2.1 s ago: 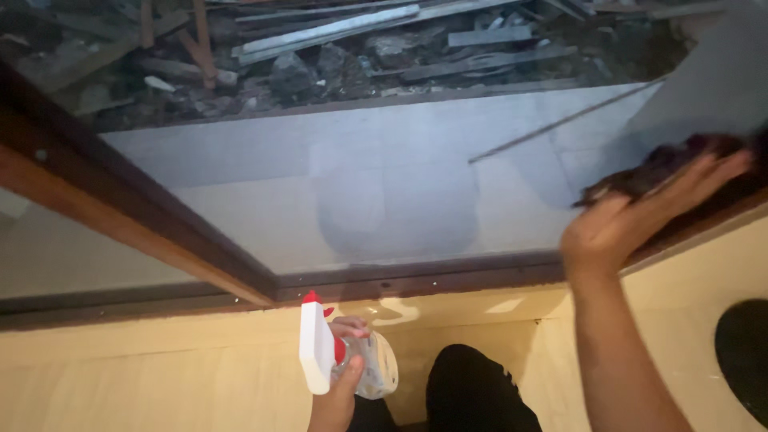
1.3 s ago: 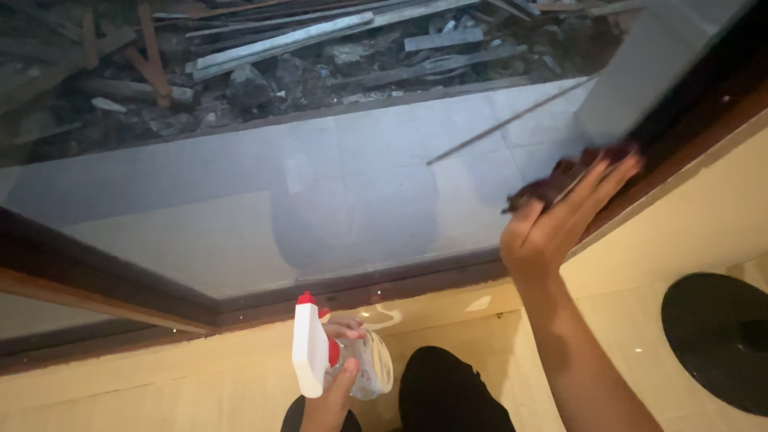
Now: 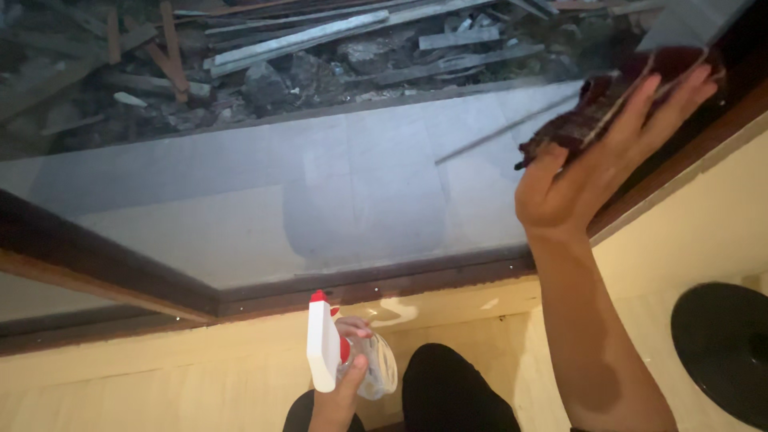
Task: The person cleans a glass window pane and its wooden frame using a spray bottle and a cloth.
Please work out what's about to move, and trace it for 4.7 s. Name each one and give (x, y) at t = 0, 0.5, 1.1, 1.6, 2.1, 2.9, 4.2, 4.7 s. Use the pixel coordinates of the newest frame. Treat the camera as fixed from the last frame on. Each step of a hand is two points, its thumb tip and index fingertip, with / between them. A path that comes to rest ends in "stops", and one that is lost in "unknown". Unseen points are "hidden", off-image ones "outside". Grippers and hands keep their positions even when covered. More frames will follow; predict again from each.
clear spray bottle with white and red trigger head: (348, 354) (354, 351) (362, 348) (359, 350) (346, 355) (313, 363) (281, 370) (320, 364)
dark maroon checked cloth: (612, 102) (533, 209) (526, 236) (472, 238) (497, 187) (415, 222) (325, 225) (553, 154)
left hand: (366, 358)/(356, 328) (373, 356)/(362, 325) (380, 352)/(360, 306) (378, 354)/(364, 319) (367, 359)/(350, 327) (333, 368)/(327, 346) (300, 374)/(280, 332) (338, 366)/(315, 321)
right hand: (554, 143)/(644, 94) (515, 222)/(564, 189) (499, 246)/(540, 221) (446, 257)/(467, 230) (461, 217)/(505, 184) (395, 245)/(406, 212) (318, 255)/(311, 219) (515, 170)/(589, 155)

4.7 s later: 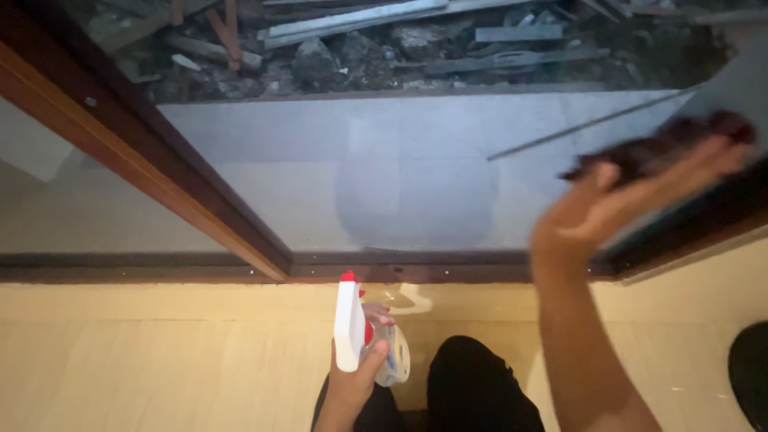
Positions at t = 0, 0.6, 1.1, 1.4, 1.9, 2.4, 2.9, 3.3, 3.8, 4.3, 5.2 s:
clear spray bottle with white and red trigger head: (368, 336) (365, 347) (351, 350) (332, 359) (300, 359) (286, 363) (285, 367) (285, 367) (285, 374) (304, 365) (346, 360)
dark maroon checked cloth: (658, 150) (589, 196) (436, 203) (478, 184) (336, 215) (271, 155) (336, 233) (261, 179) (411, 219) (288, 220) (315, 162)
left hand: (386, 341)/(367, 294) (382, 351)/(358, 310) (370, 356)/(362, 334) (352, 363)/(337, 330) (318, 363)/(308, 337) (303, 366)/(293, 337) (302, 369)/(293, 343) (301, 371)/(294, 345) (304, 379)/(291, 347) (322, 373)/(313, 342) (366, 369)/(353, 333)
right hand: (607, 164)/(703, 155) (553, 215)/(607, 185) (417, 232)/(427, 196) (449, 210)/(468, 174) (333, 237)/(310, 217) (269, 186)/(236, 162) (335, 249)/(309, 232) (256, 205)/(218, 181) (392, 238)/(392, 211) (294, 239)/(258, 219) (327, 190)/(296, 153)

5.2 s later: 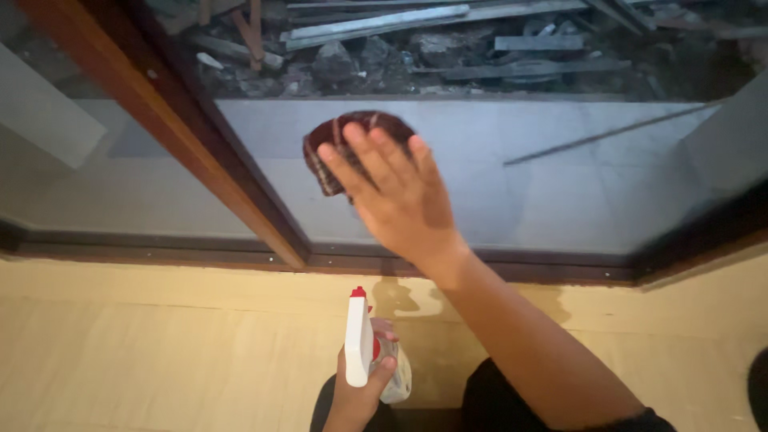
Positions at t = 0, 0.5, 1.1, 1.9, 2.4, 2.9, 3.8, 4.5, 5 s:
clear spray bottle with white and red trigger head: (374, 349) (428, 340) (449, 328) (450, 320) (412, 322) (386, 330) (378, 331) (433, 328) (456, 327)
dark maroon checked cloth: (358, 149) (744, 143) (657, 197) (621, 175) (617, 175) (549, 202) (662, 172) (644, 201) (636, 210)
left hand: (395, 359)/(381, 324) (448, 349)/(432, 308) (467, 338)/(453, 296) (468, 331)/(461, 305) (430, 332)/(420, 300) (404, 336)/(386, 293) (397, 339)/(387, 310) (450, 338)/(434, 290) (473, 339)/(468, 315)
right hand: (366, 178)/(342, 139) (693, 172)/outside (637, 208)/(698, 181) (564, 202)/(624, 172) (569, 185)/(631, 165) (510, 220)/(542, 190) (596, 196)/(657, 170) (616, 217)/(677, 188) (604, 223)/(661, 198)

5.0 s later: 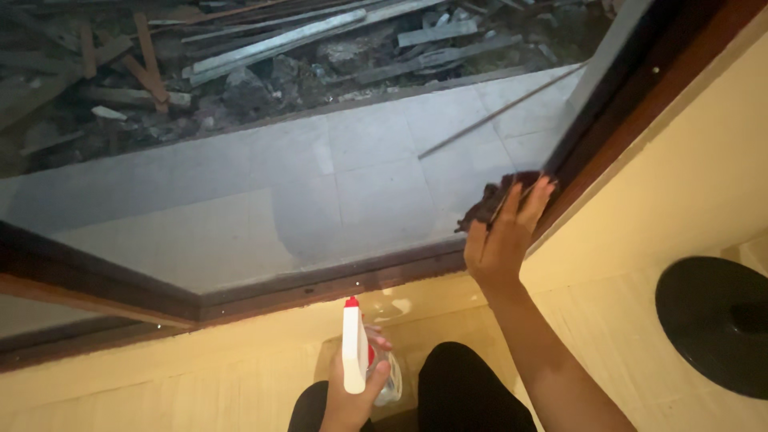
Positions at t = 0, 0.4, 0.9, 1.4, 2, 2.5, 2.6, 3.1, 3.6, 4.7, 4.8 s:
clear spray bottle with white and red trigger head: (368, 356) (367, 359) (353, 363) (345, 362) (309, 382) (269, 391) (267, 393) (272, 397) (286, 396) (333, 372) (339, 367)
dark maroon checked cloth: (502, 200) (484, 242) (498, 204) (430, 162) (419, 217) (312, 275) (338, 266) (244, 250) (449, 209) (392, 174) (338, 210)
left hand: (387, 364)/(379, 340) (388, 364)/(378, 343) (374, 368)/(362, 345) (363, 369)/(352, 346) (329, 384)/(317, 363) (288, 390)/(273, 360) (289, 393)/(278, 371) (293, 393)/(268, 358) (306, 397)/(285, 365) (355, 374)/(343, 351) (361, 371)/(348, 348)
right hand: (480, 218)/(518, 186) (460, 253)/(499, 226) (479, 219)/(522, 187) (385, 203)/(433, 153) (388, 238)/(415, 205) (292, 306)/(279, 277) (321, 292)/(313, 262) (225, 296)/(204, 257) (420, 229)/(452, 198) (380, 198)/(380, 169) (352, 229)/(322, 211)

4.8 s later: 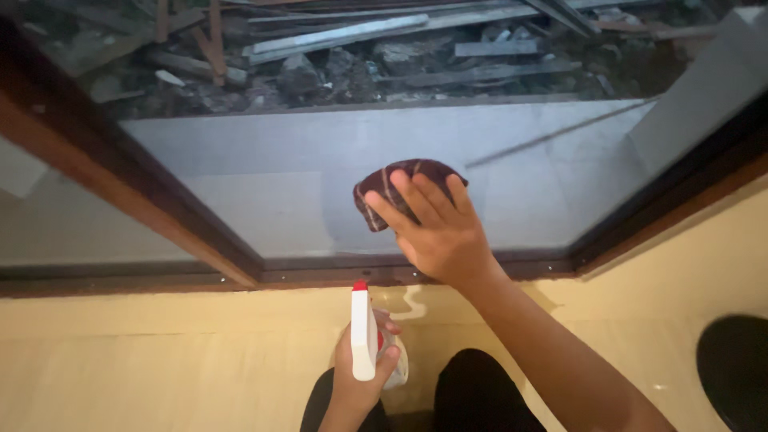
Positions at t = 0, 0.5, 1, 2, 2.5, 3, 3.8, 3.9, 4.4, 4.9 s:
clear spray bottle with white and red trigger head: (377, 342) (396, 340) (413, 338) (428, 337) (425, 337) (402, 328) (333, 324) (335, 326) (401, 369) (412, 359)
dark maroon checked cloth: (406, 191) (567, 212) (563, 204) (512, 260) (491, 268) (491, 287) (446, 311) (444, 312) (452, 303) (441, 305)
left hand: (397, 350)/(387, 327) (415, 347)/(407, 324) (430, 348)/(425, 325) (449, 343)/(436, 316) (448, 340)/(430, 297) (425, 333)/(401, 282) (351, 321)/(324, 280) (358, 325)/(328, 281) (433, 378)/(426, 336) (440, 370)/(433, 331)
right hand: (413, 213)/(393, 188) (543, 224)/(582, 196) (535, 223)/(571, 195) (490, 263)/(535, 245) (471, 279)/(502, 256) (487, 297)/(507, 273) (442, 320)/(462, 297) (442, 323)/(462, 298) (442, 322)/(468, 302) (429, 332)/(445, 303)

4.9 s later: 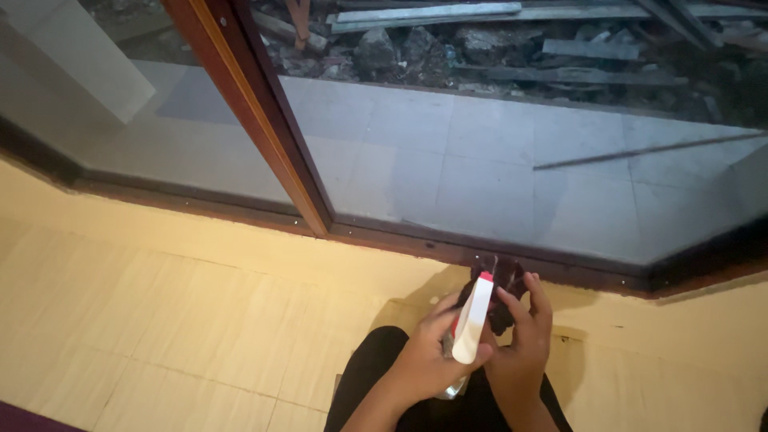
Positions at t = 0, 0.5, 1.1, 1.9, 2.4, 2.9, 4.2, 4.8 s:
clear spray bottle with white and red trigger head: (462, 337) (450, 344) (453, 347) (440, 321) (447, 318) (441, 312) (448, 299) (452, 300)
dark maroon checked cloth: (499, 292) (500, 295) (433, 289) (419, 270) (421, 275) (362, 271) (362, 191) (349, 167)
left hand: (490, 353)/(487, 315) (473, 362)/(476, 320) (476, 349)/(471, 316) (456, 331)/(451, 285) (419, 298)/(412, 258) (350, 282)/(347, 266) (400, 209)/(356, 178) (391, 200)/(345, 162)
right hand: (480, 317)/(504, 291) (513, 307)/(514, 292) (465, 352)/(459, 312) (424, 356)/(445, 287) (446, 341)/(444, 294) (418, 326)/(430, 267) (428, 301)/(435, 259) (434, 300)/(443, 260)

